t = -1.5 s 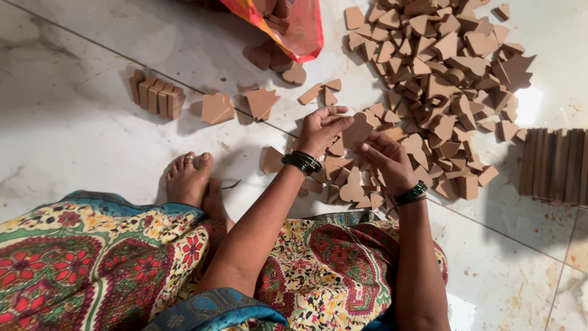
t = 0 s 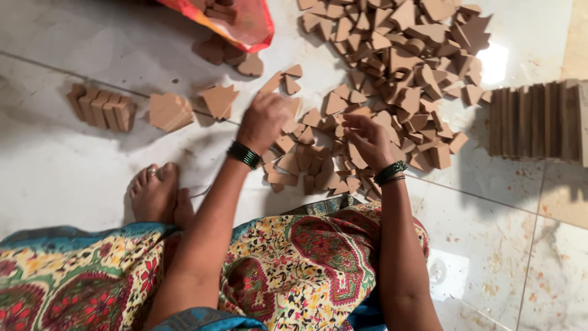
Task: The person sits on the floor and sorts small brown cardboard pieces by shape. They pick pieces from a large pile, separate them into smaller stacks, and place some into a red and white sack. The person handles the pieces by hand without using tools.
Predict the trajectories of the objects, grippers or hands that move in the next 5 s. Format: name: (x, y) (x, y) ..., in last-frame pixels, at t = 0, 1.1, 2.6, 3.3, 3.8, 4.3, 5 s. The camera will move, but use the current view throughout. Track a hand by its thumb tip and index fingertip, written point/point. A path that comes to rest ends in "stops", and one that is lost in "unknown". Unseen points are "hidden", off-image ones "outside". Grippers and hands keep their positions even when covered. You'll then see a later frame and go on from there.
stack of small rounded triangular cardboard pieces: hidden hidden (279, 120) (301, 121) (367, 94) (407, 103) (386, 103)
left hand: (288, 114)/(288, 97) (313, 141)/(319, 108) (273, 117)/(275, 103) (265, 101)/(301, 103) (331, 78)/(336, 71) (327, 116)/(327, 93) (382, 92)/(381, 54)
right hand: (348, 130)/(348, 115) (334, 132)/(333, 122) (296, 136)/(303, 120) (314, 117)/(314, 104) (380, 93)/(380, 78) (429, 100)/(422, 87) (406, 93)/(384, 74)

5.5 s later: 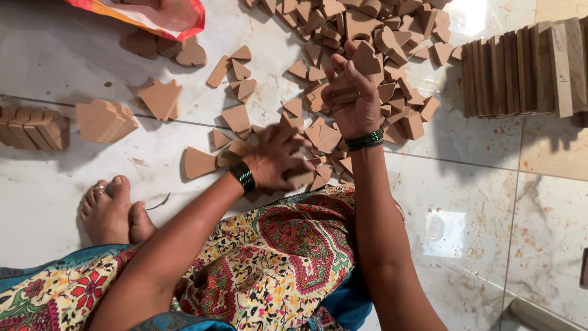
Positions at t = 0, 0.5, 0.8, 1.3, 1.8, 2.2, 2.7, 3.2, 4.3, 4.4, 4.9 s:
stack of small rounded triangular cardboard pieces: (354, 81) (358, 81) (361, 81) (372, 80) (393, 81) (389, 81) (382, 79) (410, 78) (397, 76) (395, 75) (384, 76)
left hand: (290, 190)/(306, 170) (303, 185)/(324, 182) (321, 164)/(326, 159) (344, 164)/(353, 153) (308, 164)/(307, 171) (303, 147)/(299, 129) (306, 171)/(320, 138) (272, 118)/(270, 110) (265, 109)/(270, 94) (261, 114)/(270, 96) (241, 102)/(242, 89)
right hand: (352, 65)/(350, 43) (357, 65)/(359, 41) (361, 65)/(362, 42) (375, 72)/(378, 39) (399, 65)/(410, 44) (392, 65)/(401, 44) (384, 66)/(389, 45) (451, 61)/(434, 34) (438, 63)/(411, 39) (435, 61)/(407, 38) (419, 62)/(396, 40)

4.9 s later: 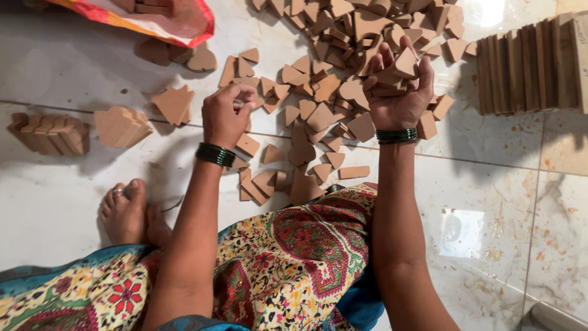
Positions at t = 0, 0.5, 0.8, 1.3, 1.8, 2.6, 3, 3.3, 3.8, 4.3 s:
stack of small rounded triangular cardboard pieces: (395, 74) (376, 86) (370, 101) (360, 101) (437, 95) (456, 118) (455, 108) (452, 107) (430, 100) (412, 93)
rectangular cardboard block with a hole: (246, 144) (251, 134) (272, 125) stops
left hand: (251, 103)/(252, 90) (223, 131)/(239, 128) (202, 114)/(211, 106) (245, 154)/(248, 108) (273, 188)/(289, 157) (370, 109)/(371, 92) (325, 123)/(317, 112) (358, 116)/(358, 86) (369, 120)/(369, 84) (371, 117)/(366, 99)
right hand: (430, 59)/(407, 36) (400, 68)/(380, 52) (392, 86)/(374, 69) (380, 88)/(364, 76) (463, 80)/(456, 68) (487, 108)/(484, 94) (485, 98)/(482, 83) (484, 94)/(480, 80) (457, 87)/(452, 73) (447, 73)/(431, 72)

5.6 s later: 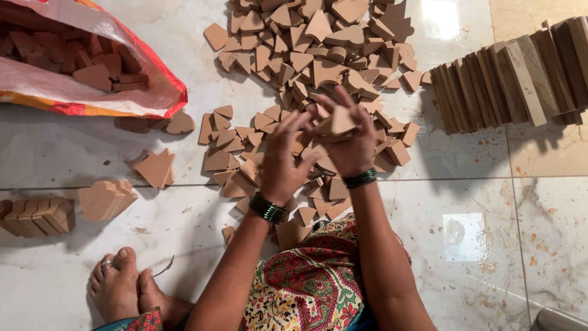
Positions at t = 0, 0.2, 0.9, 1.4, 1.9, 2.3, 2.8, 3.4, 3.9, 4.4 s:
stack of small rounded triangular cardboard pieces: (335, 124) (319, 131) (99, 67) hidden hidden hidden hidden hidden hidden hidden
bunch of small cardboard pieces: hidden hidden hidden hidden hidden hidden hidden (259, 129) (264, 144) (262, 152)
large triangular cardboard piece: (324, 116) (324, 116) (324, 116) (324, 116) (325, 121) (322, 111) (326, 103) (326, 126) (340, 129) (346, 130)
left hand: (319, 152)/(302, 118) (320, 145)/(324, 112) (79, 53)/(91, 63) (259, 86)/(258, 83) (296, 142)/(299, 119) (280, 134)/(282, 121) (276, 137)/(277, 133) (256, 129)/(255, 122) (261, 145)/(258, 132) (260, 143)/(258, 139)
right hand: (359, 105)/(336, 87) (349, 110)/(311, 96) (344, 104)/(317, 96) (364, 103)/(356, 97) (309, 133)/(329, 105) (334, 111)/(326, 99) (337, 110)/(343, 84) (343, 122)/(333, 108) (344, 123)/(344, 115) (304, 140)/(291, 124)

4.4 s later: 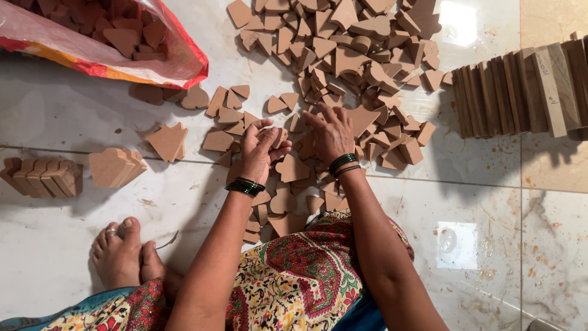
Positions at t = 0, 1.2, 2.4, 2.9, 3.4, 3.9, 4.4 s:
bunch of small cardboard pieces: (274, 138) hidden (285, 112) (294, 98) (299, 121) (311, 116) (333, 99)
left hand: (272, 128)/(270, 124) (327, 169)/(312, 134) (290, 122)/(280, 103) (296, 104)/(294, 84) (279, 115)/(288, 100) (298, 136)/(293, 106) (304, 188)/(311, 165)
right hand: (316, 130)/(305, 112) (357, 64)/(361, 51) (318, 121)/(308, 106) (353, 112)/(344, 103) (328, 104)/(315, 98) (323, 96)/(309, 103) (346, 90)/(337, 93)

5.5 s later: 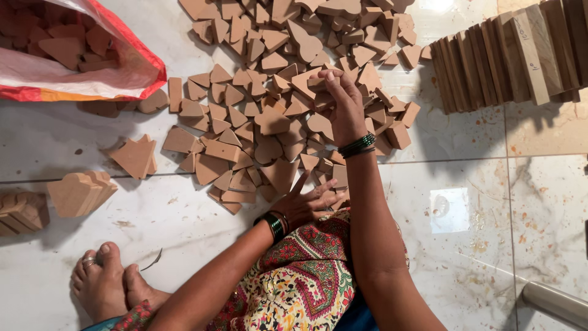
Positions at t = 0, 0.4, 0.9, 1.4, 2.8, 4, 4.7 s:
bunch of small cardboard pieces: (322, 89) (355, 84) hidden hidden hidden hidden hidden
thick wedge-shaped cardboard piece: (398, 135) (398, 135) (398, 135) (398, 135) (398, 135) (352, 114) (357, 119)
left hand: (312, 215)/(324, 214) (313, 184)/(326, 175) (293, 175)/(299, 170) (300, 168)/(303, 162) (307, 171)/(302, 150) (284, 144)/(286, 133) (284, 143)/(286, 133)
right hand: (332, 74)/(322, 75) (373, 71)/(362, 71) (379, 72)/(363, 69) (371, 116)/(381, 104) (406, 120)/(409, 111) (348, 118)/(357, 113) (374, 114)/(367, 113)

